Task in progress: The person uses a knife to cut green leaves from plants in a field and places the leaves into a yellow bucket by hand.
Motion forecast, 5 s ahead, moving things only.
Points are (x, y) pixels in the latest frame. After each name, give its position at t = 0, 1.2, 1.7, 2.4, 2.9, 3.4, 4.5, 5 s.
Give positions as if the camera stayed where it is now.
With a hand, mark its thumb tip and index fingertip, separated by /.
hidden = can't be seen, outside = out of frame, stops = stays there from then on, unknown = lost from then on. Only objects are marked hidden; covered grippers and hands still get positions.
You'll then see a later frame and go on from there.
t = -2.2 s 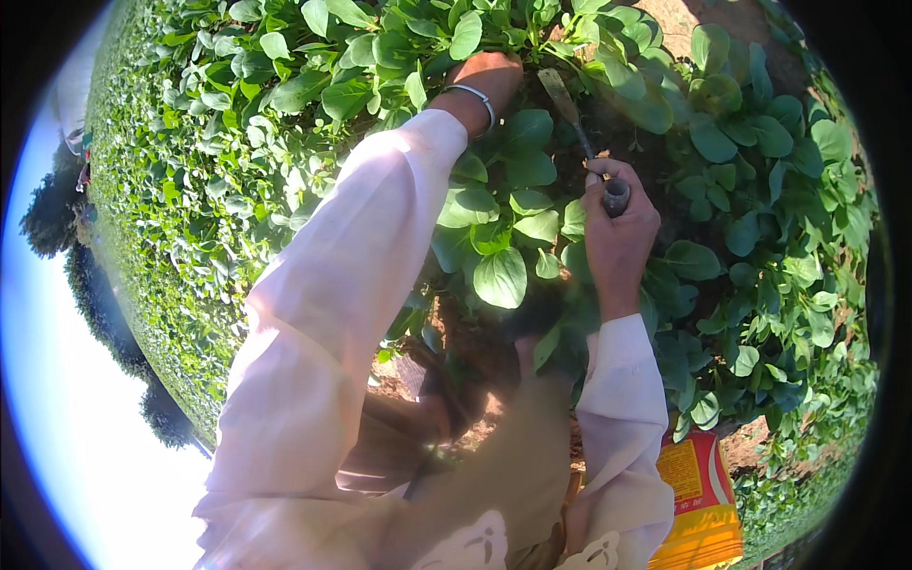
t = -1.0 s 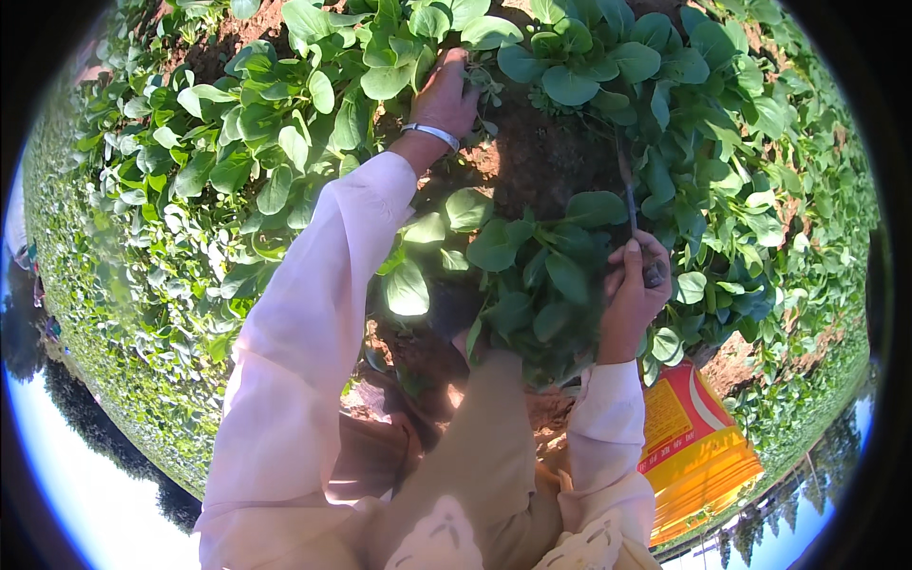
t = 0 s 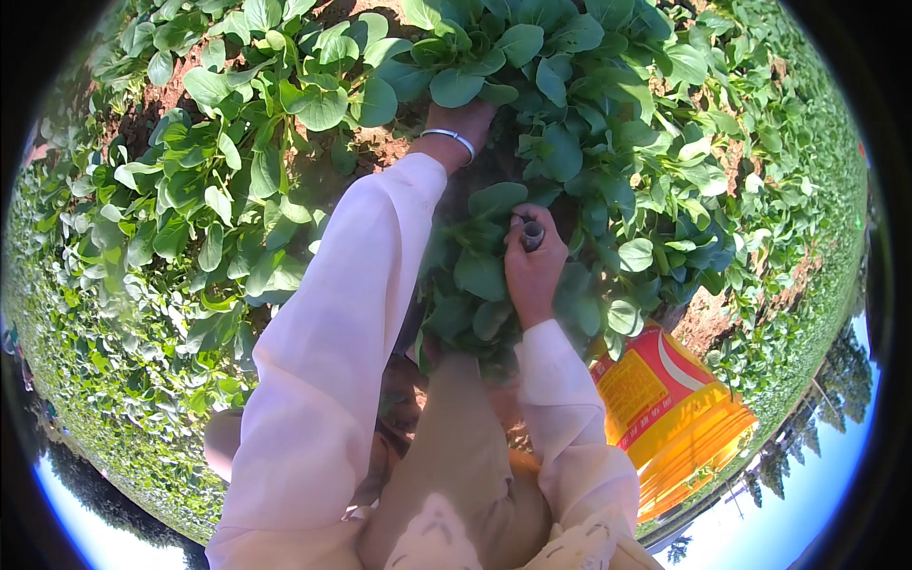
narrow metal weeding knife: (529, 225) (551, 236) (564, 204) (545, 223) (547, 210) (564, 228) hidden (585, 292)
bunch of thin green weeds: hidden hidden (513, 130) (385, 150) hidden hidden hidden hidden
left hand: (484, 117)/(493, 91) (505, 137)/(513, 123) (501, 124)/(499, 110) (391, 120)/(393, 111) (504, 111)/(510, 95) (508, 106)/(512, 94) unknown
right hand: (515, 223)/(518, 216) (537, 234)/(538, 228) (545, 203)/(546, 196) (550, 240)/(551, 232) (551, 226)/(551, 219) (551, 221)/(549, 214) (543, 310)/(544, 302) (580, 311)/(581, 306)

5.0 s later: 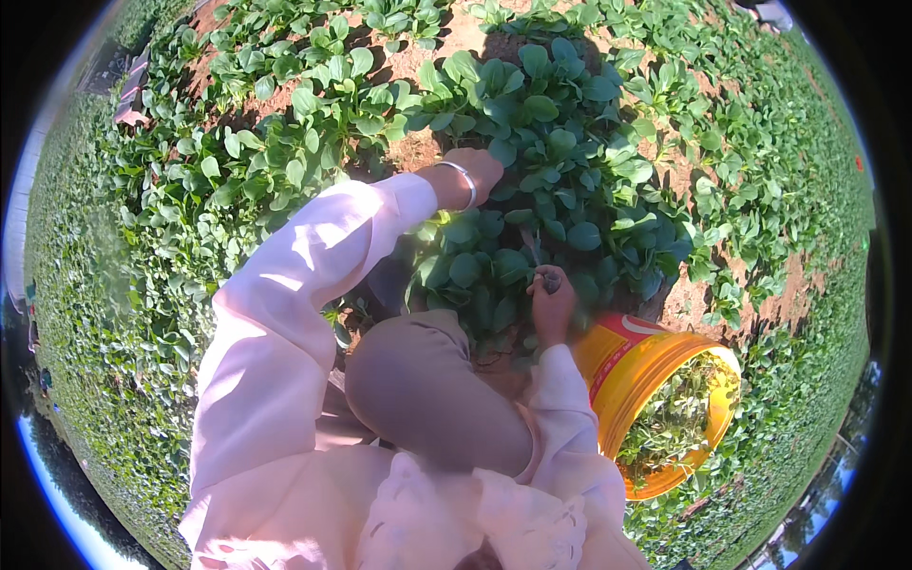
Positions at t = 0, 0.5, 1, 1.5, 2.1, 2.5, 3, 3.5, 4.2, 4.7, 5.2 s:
narrow metal weeding knife: (537, 259) (545, 282) (554, 274) (463, 247) (331, 215) (322, 158) (327, 224) (368, 185) (364, 205) (326, 233) (327, 214)
bunch of thin green weeds: hidden hidden hidden hidden hidden hidden hidden hidden (307, 170) (307, 179) (286, 168)
left hand: (485, 189)/(483, 183) (497, 149)/(496, 149) (470, 149)/(464, 147) (308, 266)/(308, 267) (257, 244)/(259, 242) (302, 201)/(302, 195) (298, 165)/(299, 166) (308, 162)/(311, 160) (297, 174)/(304, 175) (302, 187)/(303, 174) (288, 162)/(293, 169)
right hand: (536, 276)/(535, 272) (533, 281)/(534, 276) (539, 275)/(539, 267) (532, 266)/(531, 259) (361, 228)/(353, 223) (335, 175)/(332, 169) (340, 234)/(334, 228) (377, 198)/(372, 195) (357, 209)/(354, 206) (341, 255)/(328, 238) (339, 227)/(334, 220)

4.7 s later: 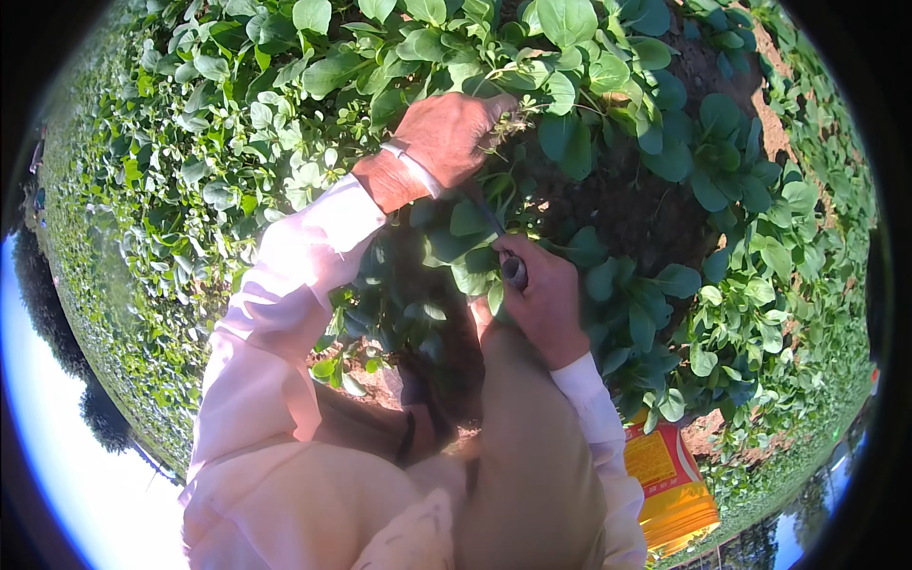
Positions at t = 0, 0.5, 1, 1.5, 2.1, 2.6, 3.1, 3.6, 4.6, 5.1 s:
narrow metal weeding knife: (499, 232) (519, 210) (548, 125) (530, 103) (456, 107) (526, 74) (523, 70) (520, 67) (484, 130) (492, 89)
bunch of thin green weeds: (506, 125) (470, 79) (392, 115) (442, 190) (355, 62) (459, 157) (445, 74) (441, 77) (377, 18) (348, 46)
left hand: (493, 134)/(500, 111) (478, 73)/(480, 87) (406, 116)/(410, 90) (437, 170)/(457, 147) (363, 49)/(366, 47) (452, 136)/(464, 119) (432, 90)/(436, 62) (434, 91)/(439, 69) (392, 19)/(395, 15) (379, 59)/(388, 51)
right hand: (507, 278)/(503, 247) (529, 244)/(528, 229) (558, 167)/(555, 158) (543, 145)/(543, 135) (489, 144)/(485, 132) (551, 99)/(547, 88) unknown

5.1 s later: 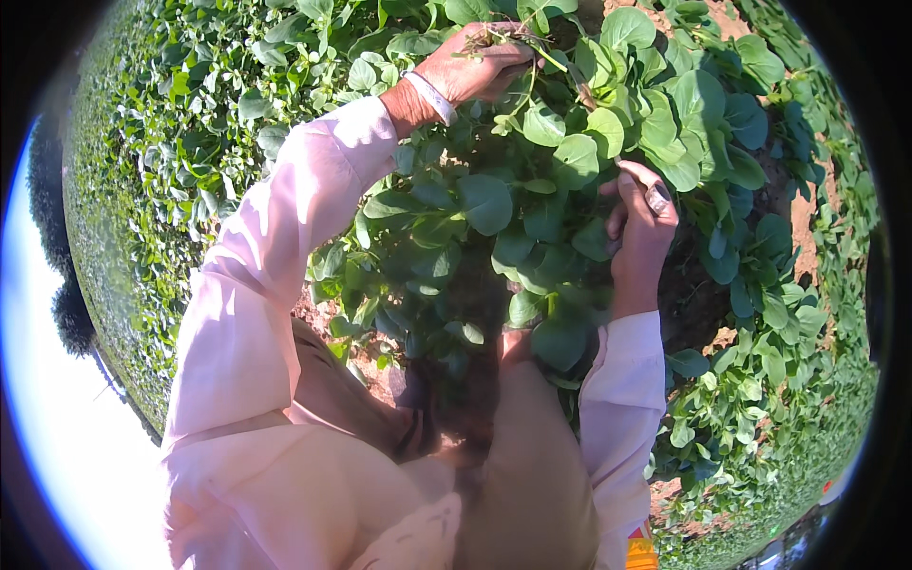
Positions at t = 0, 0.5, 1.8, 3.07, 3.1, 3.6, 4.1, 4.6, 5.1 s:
narrow metal weeding knife: (613, 150) (581, 205) (600, 138) (533, 175) (525, 167) (544, 134) (513, 128) (517, 163) (530, 177)
bunch of thin green weeds: (492, 41) hidden hidden (455, 100) (455, 104) (473, 105) (461, 104) (457, 104) (455, 113)
left hand: (520, 71)/(527, 65) (508, 105)/(510, 98) (474, 146)/(491, 134) (447, 116)/(446, 108) (445, 117)/(443, 109) (468, 114)/(459, 108) (466, 115)/(467, 108) (462, 113)/(462, 99) (449, 125)/(445, 126)
right hand: (626, 175)/(622, 165) (593, 233)/(591, 224) (589, 147)/(587, 139) (539, 194)/(538, 183) (532, 195)/(531, 183) (537, 143)/(535, 136) (522, 156)/(522, 143) (538, 196)/(536, 187) (549, 209)/(548, 201)

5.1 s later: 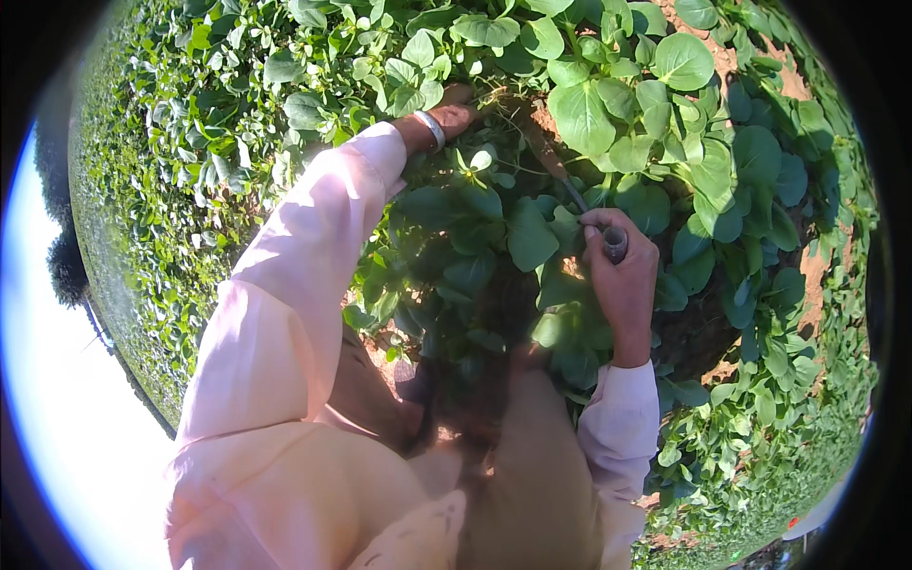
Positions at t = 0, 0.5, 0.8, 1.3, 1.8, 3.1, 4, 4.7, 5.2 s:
narrow metal weeding knife: (573, 192) (562, 178) (599, 184) (649, 152) (598, 152) (593, 134) (641, 211) (640, 215) (607, 198)
bunch of thin green weeds: (489, 104) (510, 130) (527, 134) (556, 142) (544, 87) hidden (583, 44) (561, 68) (545, 86)
left hand: (482, 117)/(476, 116) (489, 152)/(496, 129) (507, 122)/(529, 105) (527, 134)/(542, 126) (515, 81)/(518, 76) (533, 82)/(563, 62) (565, 54)/(571, 47) (573, 58)/(563, 28) (564, 44)/(563, 42)
right hand: (588, 229)/(588, 220) (569, 198)/(568, 189) (601, 210)/(601, 201) (661, 164)/(659, 152) (600, 174)/(602, 166) (592, 168)/(595, 156) (629, 205)/(631, 197) (624, 209)/(625, 200) (616, 233)/(616, 226)

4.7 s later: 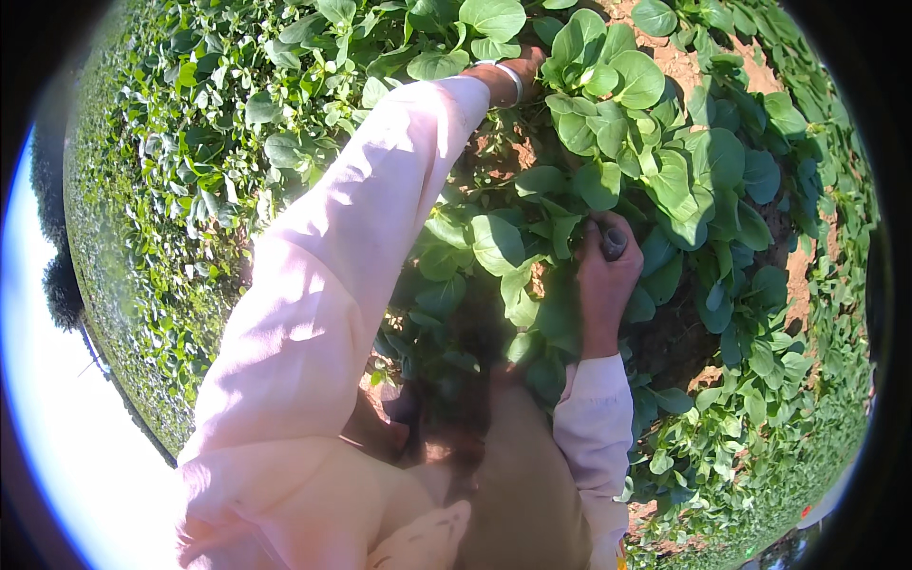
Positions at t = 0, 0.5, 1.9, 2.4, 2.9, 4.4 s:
narrow metal weeding knife: (604, 231) (570, 218) (571, 253) (541, 295) (529, 271) (517, 267)
bunch of thin green weeds: (529, 91) (514, 111) (512, 188) (454, 227) (481, 212) (452, 225)
left hand: (538, 81)/(529, 51) (530, 67)/(530, 65) (496, 204)/(497, 193) (436, 235)/(444, 207) (462, 222)/(465, 208) (436, 238)/(447, 220)
right hand: (589, 227)/(589, 217) (580, 251)/(580, 243) (568, 293)/(568, 277) (557, 339)/(556, 321) (532, 301)/(533, 286) (532, 309)/(530, 294)

